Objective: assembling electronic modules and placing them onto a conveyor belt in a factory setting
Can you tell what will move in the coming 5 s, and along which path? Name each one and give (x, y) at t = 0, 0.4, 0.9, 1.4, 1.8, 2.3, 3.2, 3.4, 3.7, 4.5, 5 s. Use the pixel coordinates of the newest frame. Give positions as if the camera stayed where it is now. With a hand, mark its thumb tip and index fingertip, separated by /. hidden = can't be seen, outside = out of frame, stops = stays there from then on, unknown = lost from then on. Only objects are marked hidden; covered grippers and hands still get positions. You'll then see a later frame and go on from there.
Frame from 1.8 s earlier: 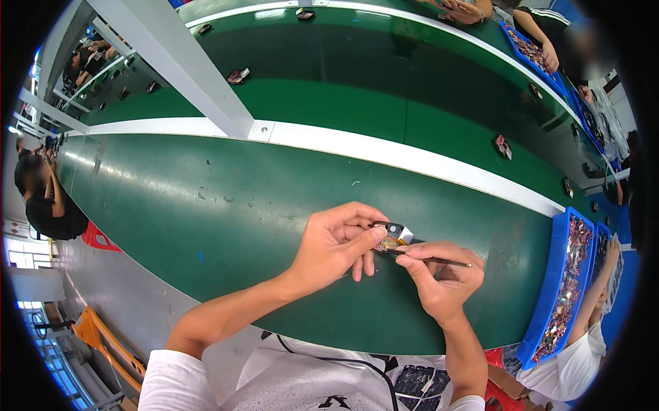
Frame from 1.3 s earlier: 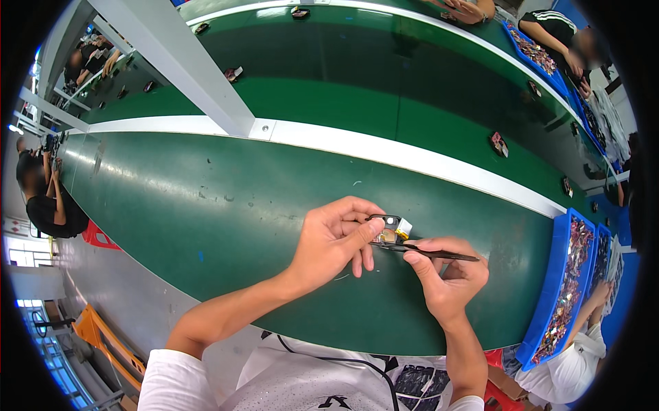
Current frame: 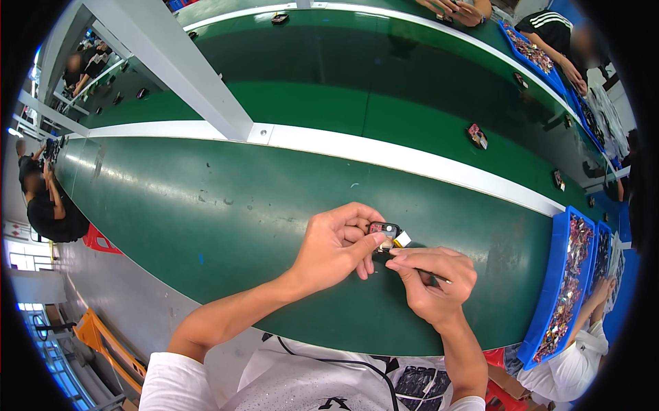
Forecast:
black tweezers: (424, 271) (419, 263) (411, 248) (413, 257) (409, 253) (407, 254) (430, 248) (444, 244) (428, 243) (427, 237) (433, 237)
black electronic module with battery: (387, 238) (386, 230) (315, 70) (276, 70) stops
black electronic module with battery: (477, 136) (477, 136) (477, 136) (477, 136) (477, 136) (477, 136) (396, 201) (391, 235) (390, 235) (391, 231) (395, 235)
left hand: (381, 236)/(382, 223) (373, 225)/(373, 215) (304, 68)/(291, 61) unknown
right hand: (397, 258)/(399, 261) (395, 252)/(401, 250) (394, 238)/(403, 239) (396, 247)/(406, 247) (393, 246)/(404, 244) (394, 245)/(403, 245) (404, 248)/(416, 241) (416, 242)/(429, 238) (406, 242)/(418, 237) (408, 236)/(416, 232) (413, 237)/(419, 232)

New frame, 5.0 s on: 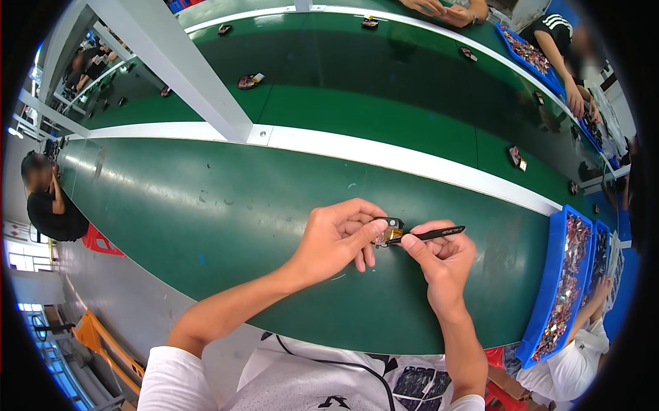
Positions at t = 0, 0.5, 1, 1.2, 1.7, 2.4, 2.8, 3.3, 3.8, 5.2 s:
black tweezers: (427, 235) (434, 247) (431, 252) (431, 253) (429, 249) (428, 259) (423, 266) (437, 238) (421, 241) (429, 237)
black electronic module with battery: (388, 232) (392, 234) (391, 234) (392, 234) (389, 231) (391, 234) (387, 234) (352, 104) (312, 83) (312, 83)
black electronic module with battery: (516, 157) (516, 157) (516, 157) (516, 157) (516, 157) (516, 157) (516, 157) (516, 157) (516, 157) (387, 227)
left hand: (381, 224)/(383, 221) (382, 222)/(386, 222) (381, 223)/(387, 220) (382, 223)/(387, 219) (378, 221)/(384, 216) (383, 230)/(387, 218) (382, 232)/(383, 220) (355, 104)/(350, 99) (413, 88)/(413, 86) (378, 220)/(378, 214)
right hand: (407, 235)/(413, 230) (409, 243)/(417, 241) (403, 247)/(412, 247) (403, 247)/(412, 247) (404, 247)/(416, 243) (401, 250)/(408, 250) (396, 253)/(400, 255) (417, 230)/(428, 227) (400, 236)/(414, 232) (409, 238)/(420, 233)

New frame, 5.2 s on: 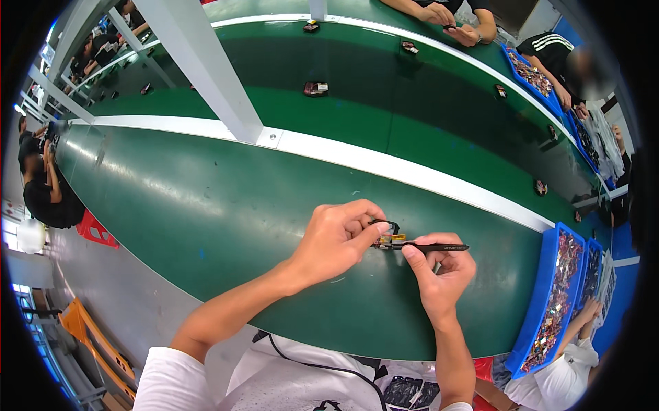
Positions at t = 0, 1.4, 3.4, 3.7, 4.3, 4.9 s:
black tweezers: (427, 247) (426, 247) (430, 256) (428, 258) (427, 267) (411, 266)
right hand: (409, 246)/(420, 242) (409, 247)/(419, 242) (408, 253)/(419, 250) (405, 254)/(417, 251) (401, 257)/(408, 258) (392, 254)/(398, 255)

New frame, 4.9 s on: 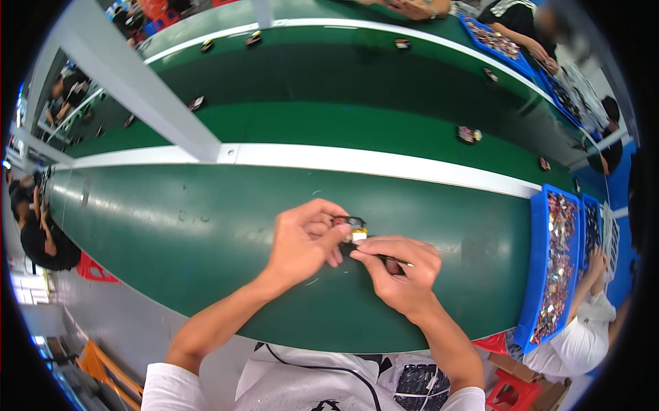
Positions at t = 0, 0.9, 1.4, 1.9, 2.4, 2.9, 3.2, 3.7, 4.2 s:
black tweezers: (383, 257) (361, 259) (370, 261) (404, 236) (406, 234) (404, 232) (403, 233) (408, 245) (409, 248)
black electronic module with battery: (352, 230) (253, 94) stops
black electronic module with battery: (470, 135) (470, 135) (449, 134) (353, 234) (343, 231) (348, 232) (348, 233) (353, 236) (350, 227)
left hand: (344, 225)/(345, 215) (441, 119)/(429, 123) (429, 122)/(419, 127) (349, 222)/(342, 219) (352, 226)/(351, 217) (353, 229)/(353, 219) (353, 231)/(354, 220) (354, 222)/(364, 224) (352, 227)/(358, 216)
right hand: (362, 248)/(367, 248) (348, 252)/(355, 251) (354, 254)/(362, 253) (380, 239)/(390, 234) (384, 235)/(394, 229) (384, 234)/(391, 230) (384, 235)/(390, 232) (385, 244)/(395, 239) (384, 246)/(396, 242)

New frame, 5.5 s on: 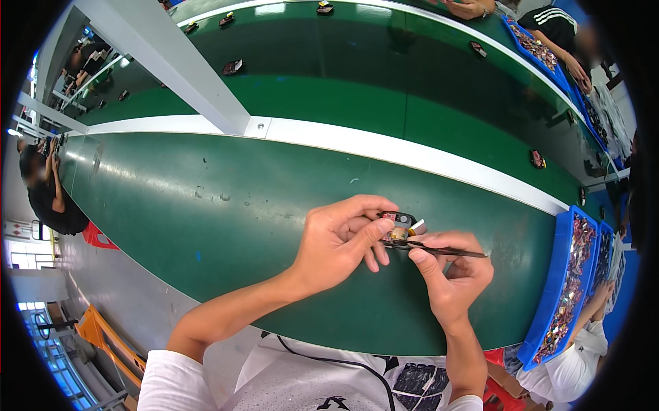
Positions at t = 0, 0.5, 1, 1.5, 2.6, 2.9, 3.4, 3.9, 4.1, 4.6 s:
black tweezers: (441, 251) (440, 265) (432, 273) (428, 272) (426, 271) (424, 273) (420, 277) (415, 280) (415, 280) (412, 265)
black electronic module with battery: (401, 228) (399, 231) (394, 233) (391, 235) (389, 237) (387, 239) (387, 235) (382, 235) (382, 235) (375, 222)
left hand: (384, 223)/(393, 207) (387, 222)/(394, 212) (391, 234)/(392, 219) (389, 230)/(389, 219) (389, 227)/(386, 221) (390, 231)/(385, 224) (391, 234)/(385, 223) (383, 234)/(379, 222) (382, 233)/(377, 223) (378, 216)/(373, 204)
right hand: (412, 249)/(426, 241) (410, 252)/(418, 253) (403, 254)/(409, 259) (397, 257)/(405, 259) (394, 258)/(402, 260) (392, 260)/(399, 262) (393, 259)/(396, 261) (392, 260)/(391, 261) (391, 259)/(391, 261) (391, 252)/(400, 253)

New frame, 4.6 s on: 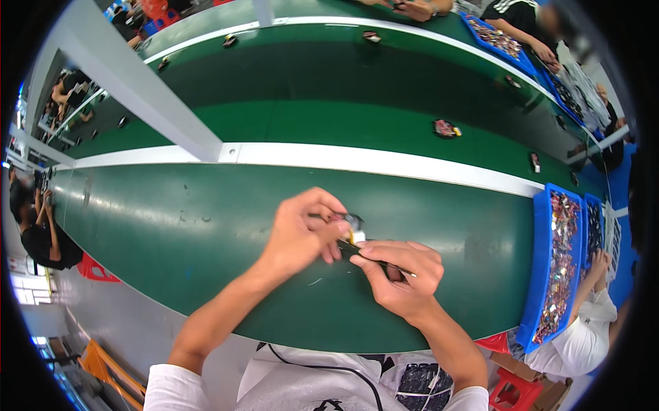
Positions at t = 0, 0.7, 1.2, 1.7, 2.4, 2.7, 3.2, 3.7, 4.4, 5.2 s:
black tweezers: (383, 263) (373, 253) (370, 254) (404, 229) (408, 235) (406, 235) (405, 236) (405, 237) (410, 237) (415, 252)
black electronic module with battery: (348, 229) (281, 96) stops
black electronic module with battery: (446, 128) (446, 128) (437, 128) (365, 204) (353, 223) (348, 229) (350, 232) (349, 234) (355, 237) (357, 235)
left hand: (347, 222)/(341, 212) (390, 99)/(383, 99) (413, 115)/(402, 120) (347, 191)/(344, 188) unknown
right hand: (362, 254)/(368, 253) (359, 245)/(366, 243) (355, 249)/(362, 247) (382, 232)/(391, 223) (387, 236)/(396, 231) (386, 236)/(396, 231) (383, 238)/(392, 234) (383, 239)/(392, 235) (387, 241)/(396, 234) (385, 251)/(398, 248)

